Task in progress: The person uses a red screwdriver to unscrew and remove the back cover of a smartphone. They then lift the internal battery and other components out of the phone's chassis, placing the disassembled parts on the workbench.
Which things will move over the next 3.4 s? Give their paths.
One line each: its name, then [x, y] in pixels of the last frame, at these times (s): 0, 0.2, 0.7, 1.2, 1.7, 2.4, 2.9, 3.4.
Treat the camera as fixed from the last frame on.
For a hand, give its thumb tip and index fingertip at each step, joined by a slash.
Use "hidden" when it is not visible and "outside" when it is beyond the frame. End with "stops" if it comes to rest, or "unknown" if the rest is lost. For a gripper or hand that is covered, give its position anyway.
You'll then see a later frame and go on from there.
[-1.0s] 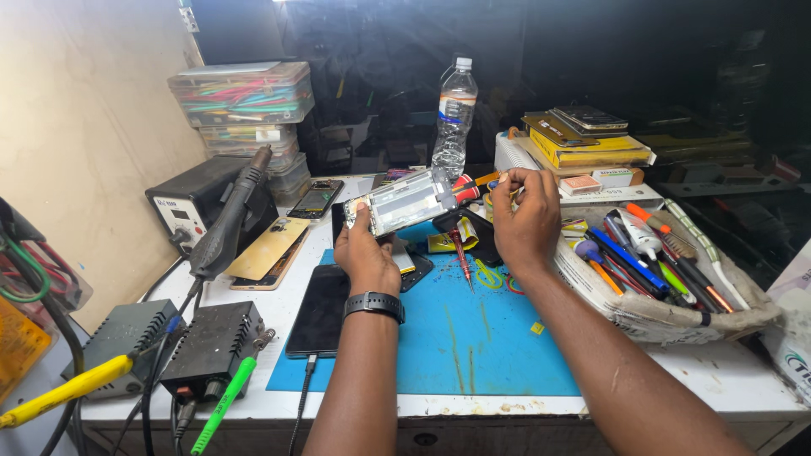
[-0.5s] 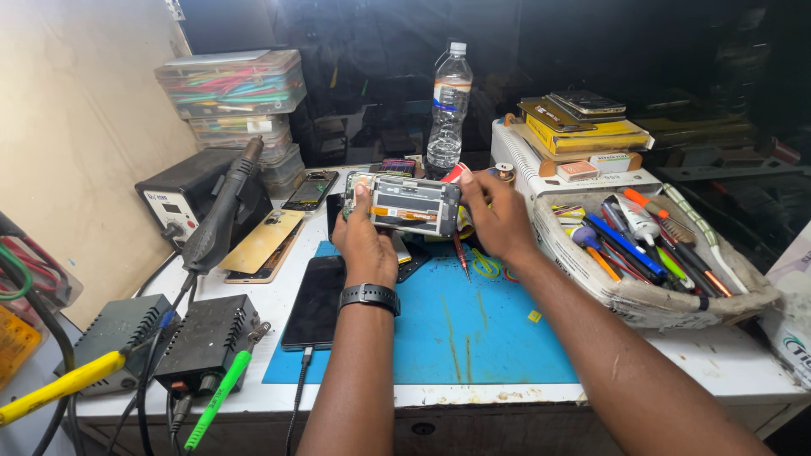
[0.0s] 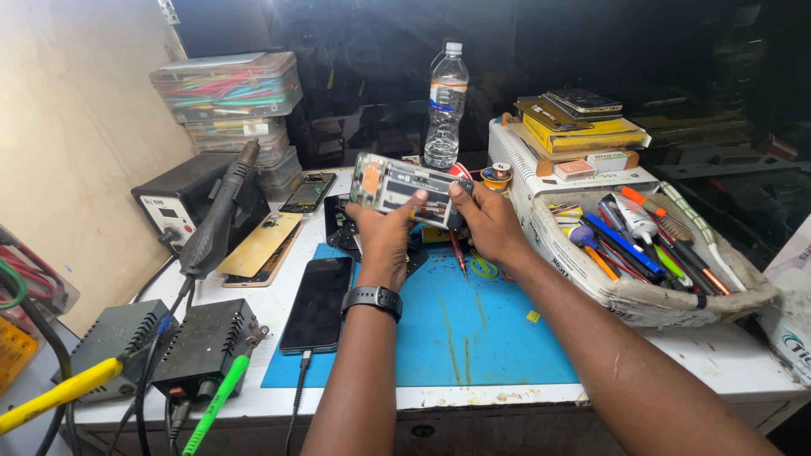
opened smartphone with black screen: [408, 191] [409, 180] [410, 182] [398, 211] [411, 218] [457, 213] [455, 209] [399, 204]
left hand: [426, 195]/[373, 188] [442, 203]/[392, 181] [441, 211]/[388, 178] [377, 169]/[387, 180] [369, 165]/[446, 176] [433, 174]/[444, 199] [489, 225]/[442, 171] [401, 175]/[383, 175]
right hand: [453, 187]/[451, 210] [456, 184]/[451, 204] [453, 189]/[455, 190] [423, 233]/[434, 210] [467, 172]/[457, 189] [463, 171]/[456, 173] [459, 175]/[459, 180] [452, 187]/[453, 184]

